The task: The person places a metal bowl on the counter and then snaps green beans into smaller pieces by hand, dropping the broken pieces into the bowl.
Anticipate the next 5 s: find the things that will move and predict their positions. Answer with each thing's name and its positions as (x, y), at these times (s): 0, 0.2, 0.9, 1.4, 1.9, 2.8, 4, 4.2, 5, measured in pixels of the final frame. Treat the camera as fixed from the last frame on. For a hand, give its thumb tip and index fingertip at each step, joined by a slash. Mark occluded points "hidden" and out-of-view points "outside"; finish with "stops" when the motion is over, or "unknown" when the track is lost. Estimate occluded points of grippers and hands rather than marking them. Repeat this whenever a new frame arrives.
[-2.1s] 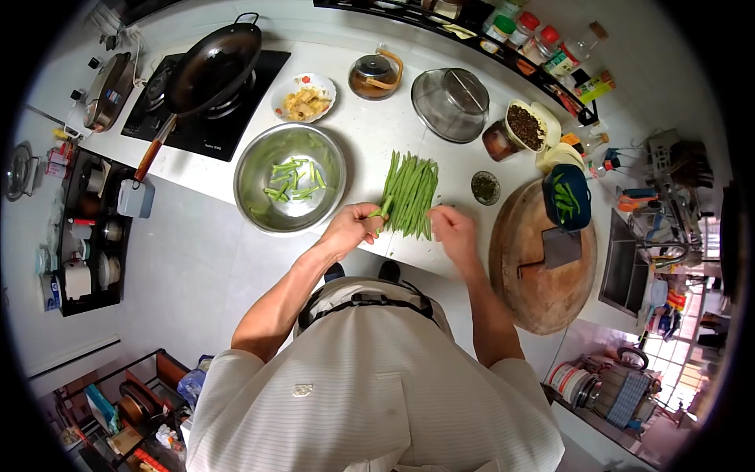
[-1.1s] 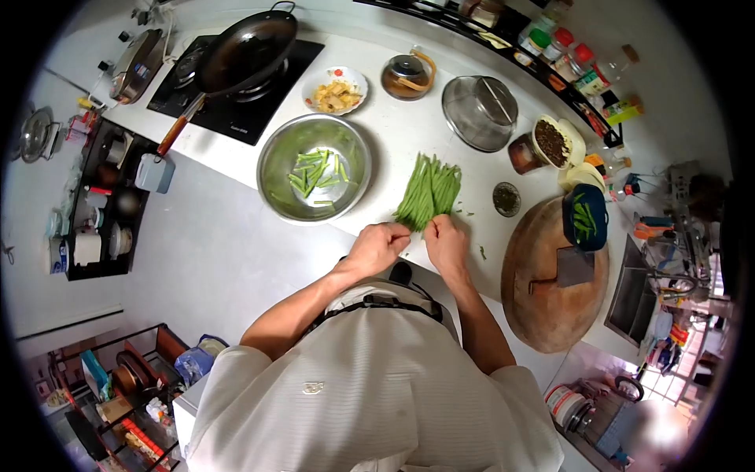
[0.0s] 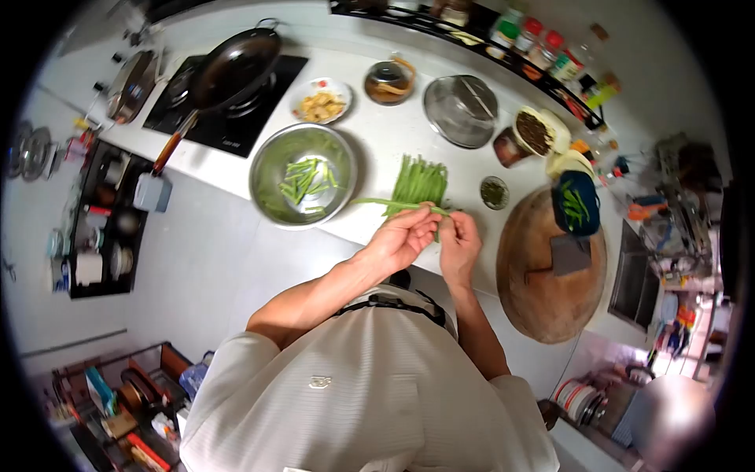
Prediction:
green bean: (401, 205) (411, 215) (408, 218) (418, 211) (391, 202) (393, 201) (415, 204) (408, 216) (416, 226)
left hand: (421, 207)/(428, 206) (417, 213)/(424, 219) (411, 243)/(415, 232) (424, 237)/(426, 239) (406, 215)/(409, 218) (401, 206)/(409, 212) (399, 225)/(413, 222) (394, 231)/(402, 226) (400, 229)/(406, 220)
right hand: (446, 220)/(447, 218) (436, 234)/(439, 231) (449, 238)/(451, 235) (428, 228)/(424, 225) (418, 230)/(417, 229) (416, 222)/(415, 223) (427, 208)/(423, 203) (425, 215)/(422, 208) (423, 230)/(421, 226)

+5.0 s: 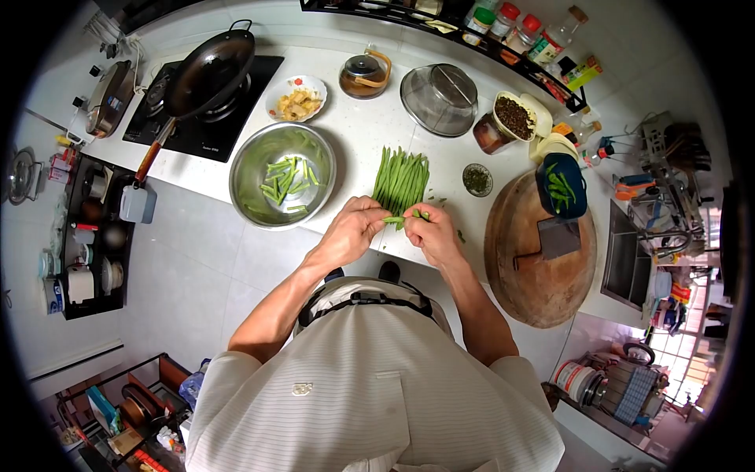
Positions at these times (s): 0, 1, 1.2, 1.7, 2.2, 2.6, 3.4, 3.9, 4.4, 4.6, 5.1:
green bean: (399, 218) (389, 222) (376, 219) (268, 177) hidden hidden hidden hidden hidden hidden hidden
green bean: hidden hidden hidden hidden hidden hidden (344, 176) (347, 185) (378, 201) (391, 229) (392, 245)
left hand: (382, 223)/(388, 214) (384, 220)/(391, 221) (378, 229)/(387, 222) (277, 179)/(272, 170) (336, 225)/(331, 205) (360, 229)/(359, 222) (362, 189)/(363, 193) (366, 192)/(366, 199) (385, 218)/(387, 222) (391, 240)/(398, 238) (397, 242)/(403, 242)
right hand: (406, 222)/(404, 218) (394, 200)/(381, 198) (379, 197)/(361, 206) (417, 206)/(418, 205) (401, 176)/(414, 180) (406, 172)/(409, 180) (388, 222)/(389, 211) (396, 223)/(397, 218) (402, 227)/(403, 226) (439, 209)/(441, 205) (415, 237)/(411, 231)

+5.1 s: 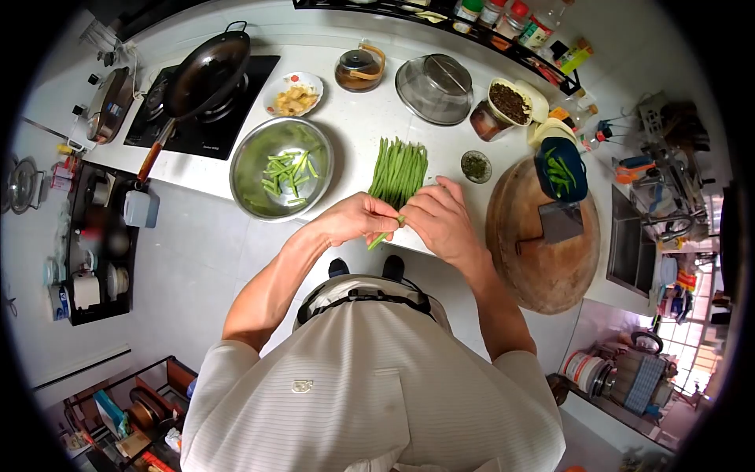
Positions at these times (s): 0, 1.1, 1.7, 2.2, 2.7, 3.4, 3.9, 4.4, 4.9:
green bean: (390, 229) (410, 216) (403, 221) (404, 202) (403, 198) (398, 199) (396, 206) (397, 203) (390, 212)
left hand: (395, 227)/(401, 226) (399, 202)/(406, 195) (406, 205)/(406, 204) (385, 178)/(394, 176) (388, 179)/(395, 174) (378, 177)/(385, 173) (391, 194)/(395, 186) (393, 195)/(395, 185) (395, 211)/(399, 206)
right hand: (413, 219)/(408, 213) (410, 203)/(400, 205) (413, 201)/(415, 193) (426, 214)/(424, 211) (407, 206)/(401, 213) (419, 186)/(405, 184) (413, 196)/(407, 192) (411, 217)/(412, 217) (408, 228)/(410, 228)

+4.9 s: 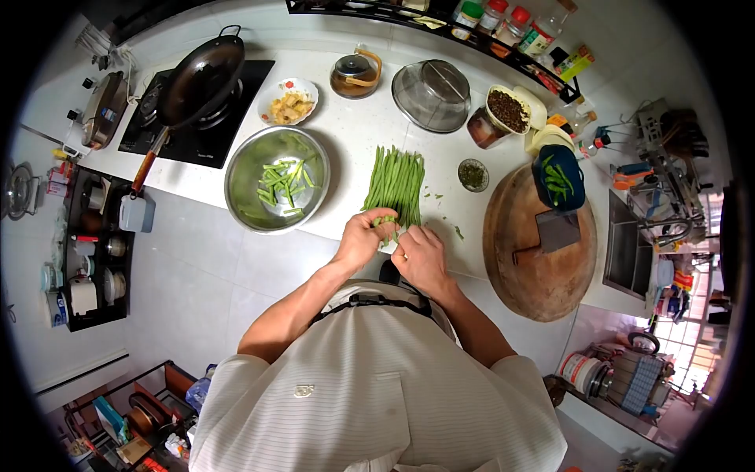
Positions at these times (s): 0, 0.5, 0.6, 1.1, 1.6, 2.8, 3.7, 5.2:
green bean: (387, 225) (386, 221) (384, 222) (303, 198) hidden hidden hidden hidden
green bean: hidden hidden hidden hidden hidden (390, 172) (363, 198) (396, 221)
left hand: (392, 224)/(396, 219) (378, 210)/(384, 207) (374, 212)/(381, 208) (297, 179)/(307, 176) (387, 218)/(381, 216) (394, 209)/(403, 213) (386, 219)/(393, 210) (393, 227)/(395, 219)
right hand: (405, 241)/(407, 242) (409, 217)/(409, 216) (405, 219)/(405, 216) (432, 226)/(434, 215) (420, 230)/(419, 227) (407, 223)/(411, 217) (404, 220)/(408, 217) (405, 228)/(407, 223)

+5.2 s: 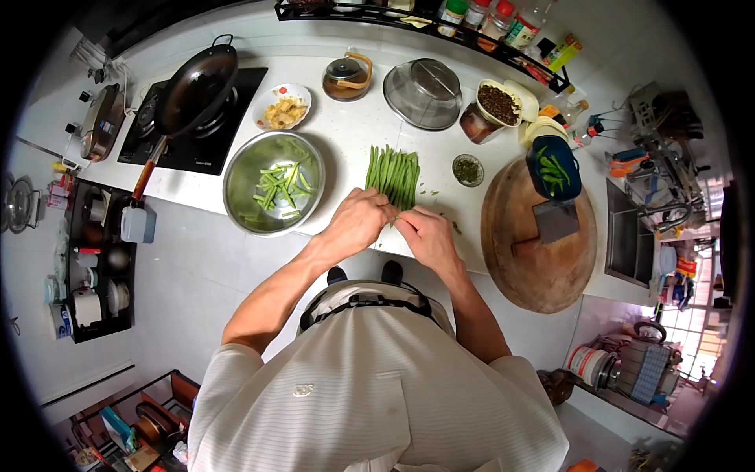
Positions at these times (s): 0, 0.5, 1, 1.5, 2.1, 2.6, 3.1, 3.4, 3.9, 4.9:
green bean: (390, 217) (386, 210) (397, 215) (401, 226) (398, 201) (397, 211) (380, 200) (383, 217) (377, 218) (380, 229)
left hand: (388, 223)/(390, 215) (362, 181)/(368, 181) (400, 212)/(401, 212) (398, 214)/(400, 217) (382, 186)/(386, 189) (393, 212)/(396, 201) (372, 179)/(382, 181) (383, 200)/(386, 203) (390, 213)/(390, 217) (389, 213)/(388, 216)
right hand: (400, 224)/(402, 219) (406, 209)/(401, 201) (404, 205)/(398, 198) (406, 202)/(403, 201) (428, 212)/(426, 206) (404, 213)/(410, 213) (408, 205)/(402, 204) (403, 205)/(396, 199) (397, 210)/(395, 206) (400, 233)/(403, 233)

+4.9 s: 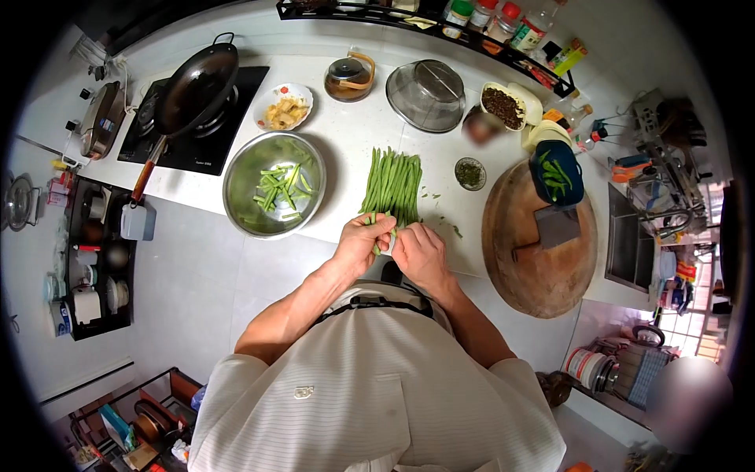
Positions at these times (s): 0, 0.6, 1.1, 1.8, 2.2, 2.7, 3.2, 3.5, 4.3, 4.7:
green bean: (381, 234) (302, 190) hidden hidden hidden hidden hidden hidden hidden hidden
green bean: hidden hidden hidden (403, 183) (392, 177) (391, 194) (410, 222) (403, 232) (407, 205) (408, 222)
left hand: (391, 218)/(389, 221) (306, 181)/(309, 174) (326, 191)/(316, 172) (408, 214)/(408, 219) (404, 204)/(407, 208) (389, 221)/(396, 222) (401, 233)/(412, 235) (399, 235)/(404, 236) (400, 197)/(404, 203) (407, 208)/(406, 210)
right hand: (402, 238)/(404, 239) (434, 224)/(433, 223) (396, 223)/(403, 231) (412, 234)/(415, 232) (418, 227)/(419, 223) (465, 204)/(465, 198) (429, 218)/(422, 206) (422, 231)/(418, 223) (419, 211)/(417, 206) (422, 207)/(413, 199)

